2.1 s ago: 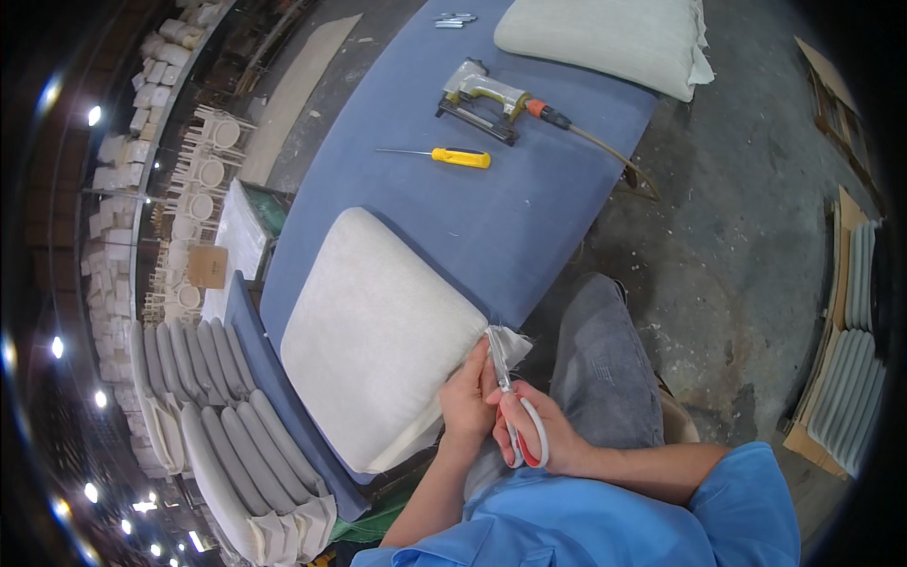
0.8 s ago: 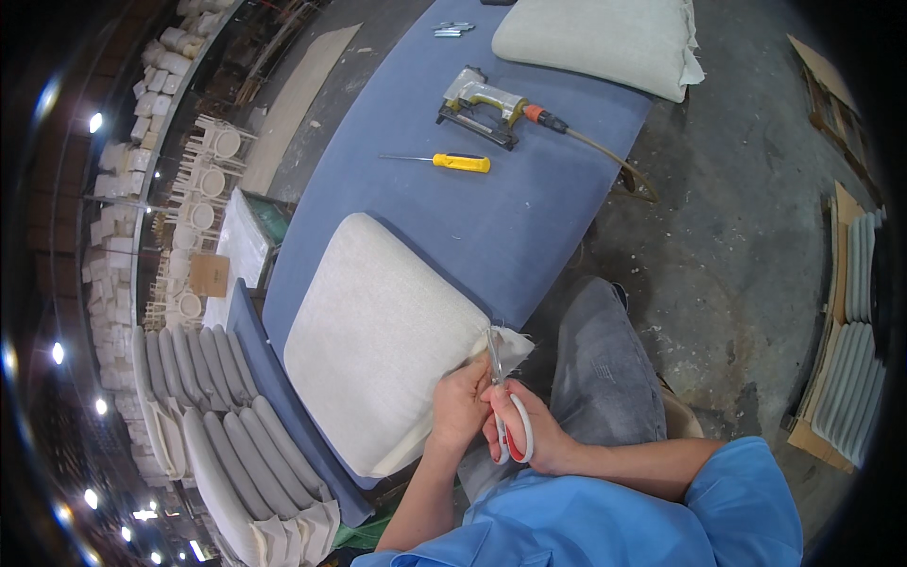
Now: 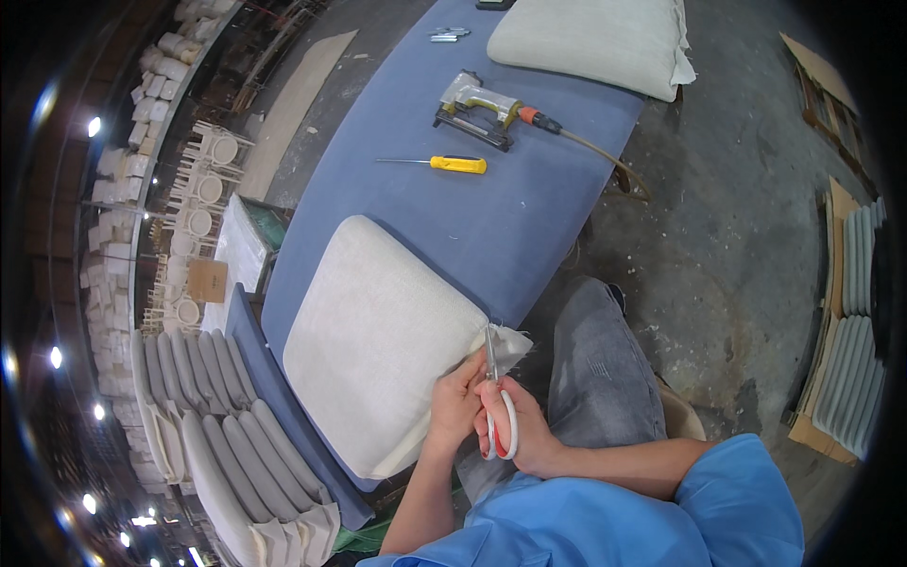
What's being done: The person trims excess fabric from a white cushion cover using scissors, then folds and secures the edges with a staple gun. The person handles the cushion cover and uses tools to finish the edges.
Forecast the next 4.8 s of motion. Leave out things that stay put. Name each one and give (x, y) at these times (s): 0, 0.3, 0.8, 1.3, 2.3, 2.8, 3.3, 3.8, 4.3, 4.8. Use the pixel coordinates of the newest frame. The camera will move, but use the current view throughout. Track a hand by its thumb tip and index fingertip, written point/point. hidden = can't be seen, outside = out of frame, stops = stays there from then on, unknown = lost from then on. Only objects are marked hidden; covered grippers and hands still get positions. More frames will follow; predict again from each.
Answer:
red and white scissors: (496, 393) (495, 393) (497, 391) (508, 390) (555, 341) (558, 310) (561, 314) (578, 405) (550, 405) (548, 401)
left hand: (486, 379)/(486, 343) (488, 378)/(487, 342) (487, 371)/(489, 344) (484, 366)/(489, 342) (510, 398)/(519, 386) (511, 367)/(518, 385) (508, 356)/(515, 368) stops
right hand: (488, 381)/(475, 397) (485, 380)/(477, 400) (486, 380)/(478, 396) (502, 381)/(490, 397) (524, 361)/(538, 336) (532, 335)/(545, 306) (534, 338)/(547, 311) (567, 396)/(563, 418) (527, 411)/(552, 407) (527, 414)/(553, 403)

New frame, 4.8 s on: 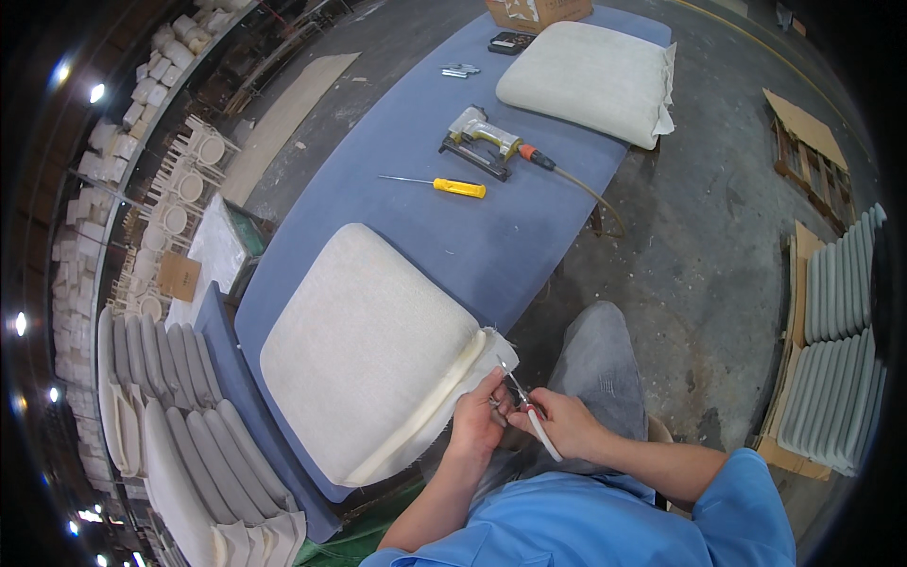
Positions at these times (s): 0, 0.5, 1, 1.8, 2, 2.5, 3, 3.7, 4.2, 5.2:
red and white scissors: (529, 408) (525, 404) (522, 401) (521, 399) (517, 398) (511, 392) (504, 388) (502, 379) (500, 375) (446, 280)
bunch of white fabric scraps: (497, 411) (493, 410) (493, 403) (495, 399) (496, 396) hidden hidden hidden hidden (383, 484)
left hand: (497, 369)/(501, 377) (495, 370)/(496, 380) (484, 369)/(493, 376) (485, 366)/(494, 352) (485, 367)/(498, 352) (487, 367)/(505, 357) (486, 368)/(507, 361) (483, 371)/(497, 382) (480, 372)/(494, 376) (371, 473)/(371, 473)
right hand: (510, 418)/(532, 411) (505, 413)/(525, 407) (502, 409)/(520, 404) (502, 408)/(522, 409) (500, 404)/(523, 403) (493, 402)/(512, 392) (486, 394)/(504, 385) (483, 382)/(502, 375) (483, 375)/(503, 377) (431, 300)/(454, 281)

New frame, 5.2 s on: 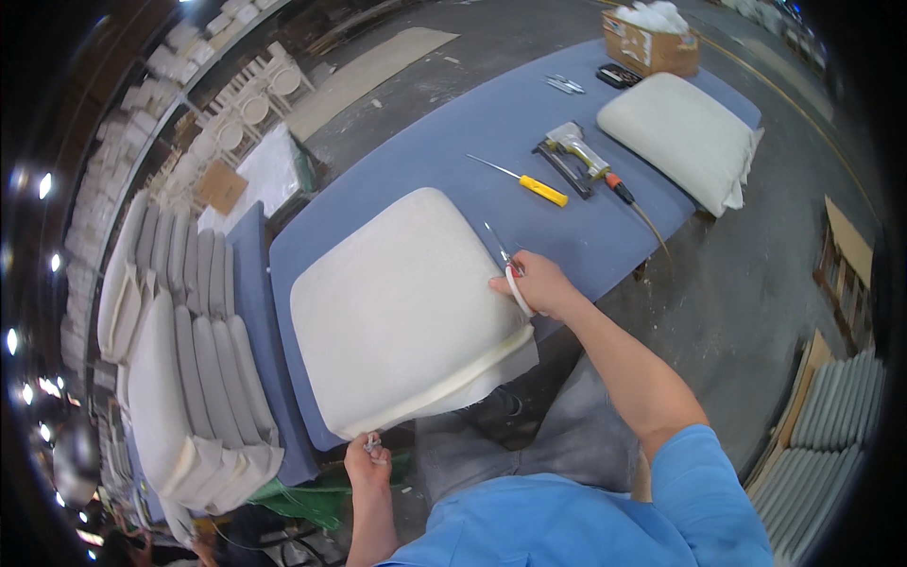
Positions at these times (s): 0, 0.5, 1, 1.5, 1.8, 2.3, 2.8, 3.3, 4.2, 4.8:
white covered seat cushion: (407, 312) (377, 351) (380, 345) (352, 322) (351, 326) (350, 332) stops
red and white scissors: (509, 269) (503, 342) (519, 334) (453, 330) (500, 383) (500, 419) (487, 419) (484, 417) (490, 409) (490, 409)
bunch of white fabric scraps: (373, 445) (292, 378) (425, 445) (371, 421) (434, 435) (444, 420) (441, 408) (443, 409) (437, 415) (435, 418)
left hand: (365, 431)/(365, 431) (289, 374)/(287, 362) (409, 416)/(423, 426) (359, 387)/(369, 399) (418, 406)/(432, 411) (428, 397)/(439, 402) (428, 388)/(438, 396) (433, 389)/(439, 399) (430, 393)/(437, 401) (428, 394)/(434, 400)
right hand: (492, 283)/(514, 274) (472, 361)/(492, 346) (495, 346)/(507, 336) (437, 343)/(449, 332) (491, 400)/(482, 381) (491, 430)/(492, 425) (474, 426)/(488, 427) (469, 423)/(483, 424) (481, 420)/(491, 420) (479, 420)/(493, 421)

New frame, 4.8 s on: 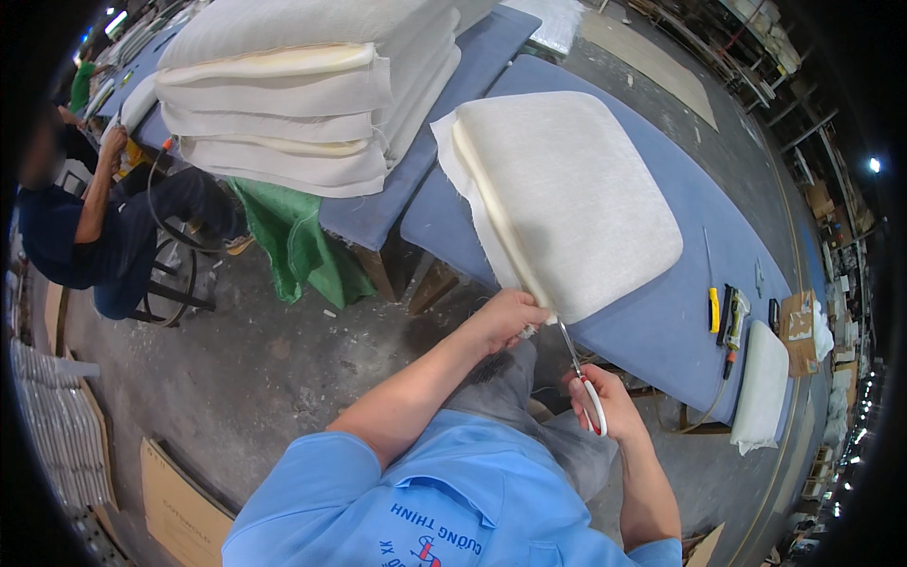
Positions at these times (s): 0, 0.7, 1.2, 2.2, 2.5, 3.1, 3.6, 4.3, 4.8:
red and white scissors: (582, 380) (579, 372) (582, 373) (587, 363) (587, 363) (582, 367) (580, 362) (573, 338) (569, 340)
bunch of white fabric scraps: (527, 332) (527, 333) (525, 335) (524, 338) (518, 338) (515, 341) (511, 339) (509, 343) (513, 347)
left hand: (551, 313)/(546, 321) (550, 314)/(545, 323) (548, 315)/(546, 324) (539, 313)/(540, 319) (537, 312)/(536, 321) (535, 314)/(534, 320) (536, 313)/(531, 318) (529, 316)/(528, 325) (522, 324)/(524, 336)
right hand: (570, 379)/(566, 387) (568, 372)/(561, 375) (571, 376)/(565, 378) (581, 362)/(573, 375) (581, 362)/(571, 377) (579, 364)/(564, 376) (577, 362)/(565, 375) (568, 345)/(561, 354) (563, 355)/(558, 357)

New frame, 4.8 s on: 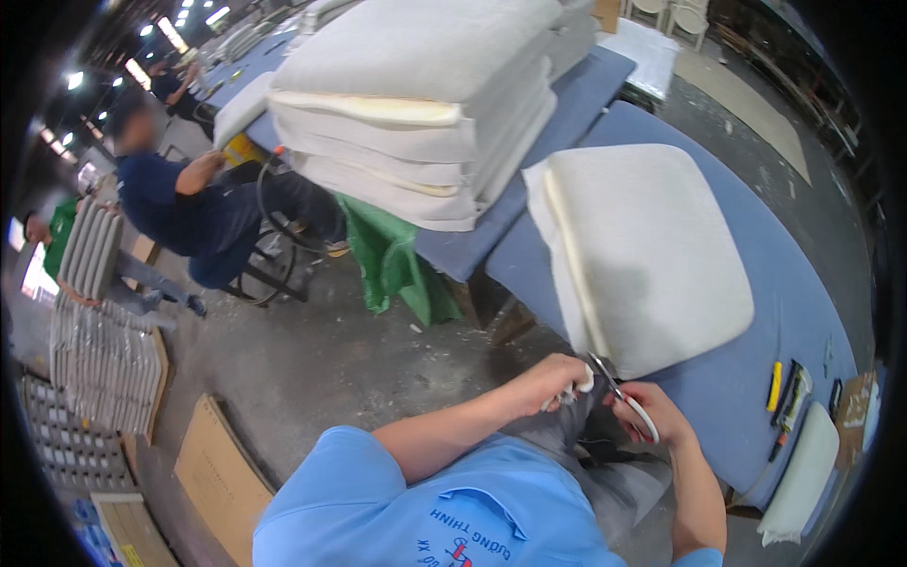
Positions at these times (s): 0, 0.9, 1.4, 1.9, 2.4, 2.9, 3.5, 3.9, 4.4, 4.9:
white covered seat cushion: (639, 252) (639, 261) (634, 260) (646, 270) (649, 282) (646, 272) (632, 302) (632, 297) (635, 299) (723, 295)
red and white scissors: (624, 395) (734, 400) (750, 383) (750, 383) (750, 383) (750, 383) (750, 383) (748, 375) (765, 387) (765, 387)
left hand: (583, 372)/(582, 384) (364, 293)/(367, 287) (572, 355)/(571, 363) (608, 383)/(606, 397) (530, 247)/(533, 235) (551, 218)/(544, 216) (506, 290)/(501, 295) (538, 245)/(535, 256) (548, 260)/(548, 241) (634, 174)/(650, 188)
right hand: (613, 409)/(610, 410) (726, 406)/(747, 391) (660, 372)/(648, 376) (692, 364)/(683, 363) (657, 448)/(643, 442) (635, 409)/(622, 408) (678, 455)/(671, 453) (734, 396)/(749, 391) (718, 379)/(725, 374) (842, 379)/(824, 356)

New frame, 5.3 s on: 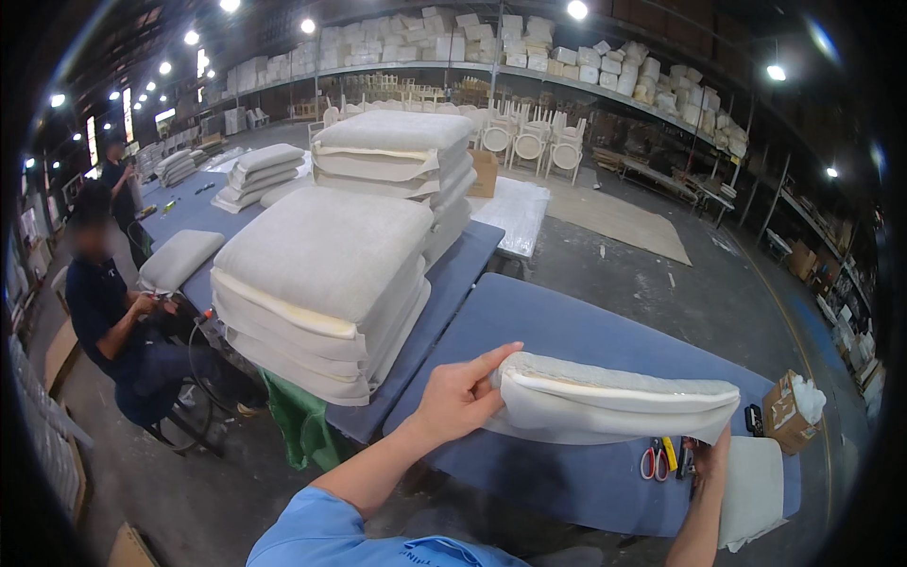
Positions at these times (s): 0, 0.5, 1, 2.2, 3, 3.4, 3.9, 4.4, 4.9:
white covered seat cushion: (616, 398) (586, 354) (581, 352) (672, 453) (664, 444) (661, 469) (676, 452) (681, 451) (696, 447)
left hand: (501, 390)/(515, 349) (518, 258)/(530, 268) (494, 263)/(508, 273) (672, 394)/(697, 351) (653, 361)/(609, 355) (679, 387)/(648, 395) (727, 436)/(711, 436) (735, 433)/(727, 428) (723, 442)/(725, 432)
right hand: (716, 407)/(705, 399) (688, 377)/(718, 350) (534, 403)/(568, 373) (631, 557)/(657, 502) (679, 495)/(701, 458) (677, 498)/(708, 453) (682, 504)/(734, 446) (684, 491)/(726, 445) (683, 497)/(730, 448)

